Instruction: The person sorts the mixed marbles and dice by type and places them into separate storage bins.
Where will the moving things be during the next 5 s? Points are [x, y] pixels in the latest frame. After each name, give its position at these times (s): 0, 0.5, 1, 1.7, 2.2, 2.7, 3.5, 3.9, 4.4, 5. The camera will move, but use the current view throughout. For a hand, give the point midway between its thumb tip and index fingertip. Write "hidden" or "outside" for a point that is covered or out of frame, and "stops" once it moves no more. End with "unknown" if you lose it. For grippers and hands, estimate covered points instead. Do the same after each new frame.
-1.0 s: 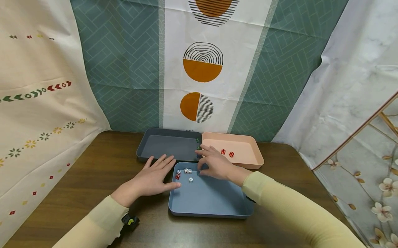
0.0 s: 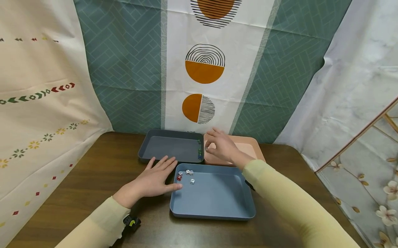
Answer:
green glass marble: [206, 149] [204, 145] [202, 142] [200, 142] [200, 142] [200, 142] [200, 142] hidden hidden hidden
right hand: [206, 150] [203, 145] [201, 142] [200, 141] [203, 143] [205, 148] [203, 161] [198, 169] [195, 178] [192, 182]

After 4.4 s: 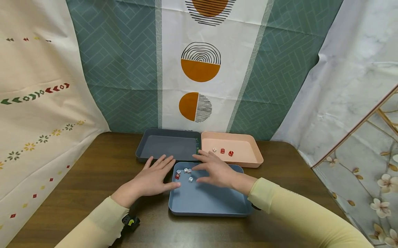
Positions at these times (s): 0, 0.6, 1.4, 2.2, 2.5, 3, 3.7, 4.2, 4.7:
white die: [191, 179] [191, 179] [191, 180] [192, 181] [194, 178] [200, 169] [214, 155] [223, 148] [229, 145]
right hand: [193, 176] [190, 180] [189, 182] [190, 182] [192, 180] [198, 172] [213, 157] [223, 151] [228, 147]

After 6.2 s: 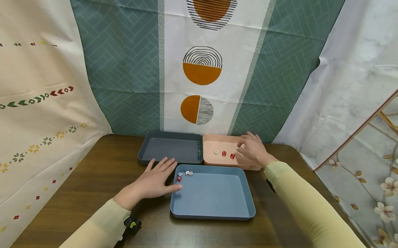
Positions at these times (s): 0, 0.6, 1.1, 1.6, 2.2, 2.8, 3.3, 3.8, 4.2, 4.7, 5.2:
right hand: [237, 149] [237, 148] [236, 146] [223, 151] [212, 157] [202, 164] [196, 170] [193, 175] [191, 176] stops

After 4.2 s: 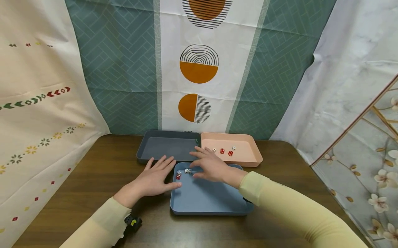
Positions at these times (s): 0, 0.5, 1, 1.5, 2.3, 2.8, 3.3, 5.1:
pale bluish-white die: [190, 171] [191, 171] [192, 173] [192, 173] [193, 173] [198, 167] [209, 158] [238, 147]
right hand: [190, 173] [189, 174] [190, 176] [191, 175] [191, 175] [197, 169] [209, 160] [238, 148]

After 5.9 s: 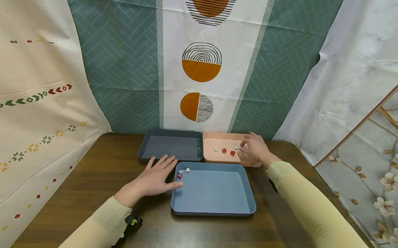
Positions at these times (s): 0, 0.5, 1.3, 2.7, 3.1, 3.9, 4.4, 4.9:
right hand: [239, 150] [241, 148] [232, 147] [200, 159] [195, 164] [190, 172] stops

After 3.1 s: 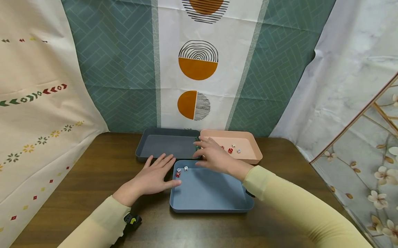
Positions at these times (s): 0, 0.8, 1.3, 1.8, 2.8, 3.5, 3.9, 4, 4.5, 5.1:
white die: [186, 168] [186, 168] [186, 168] [187, 169] [188, 173] [189, 172] [191, 169] [192, 167] [199, 160] [213, 149]
right hand: [193, 163] [188, 170] [186, 172] [187, 173] [186, 174] [187, 174] [190, 170] [191, 169] [198, 162] [212, 152]

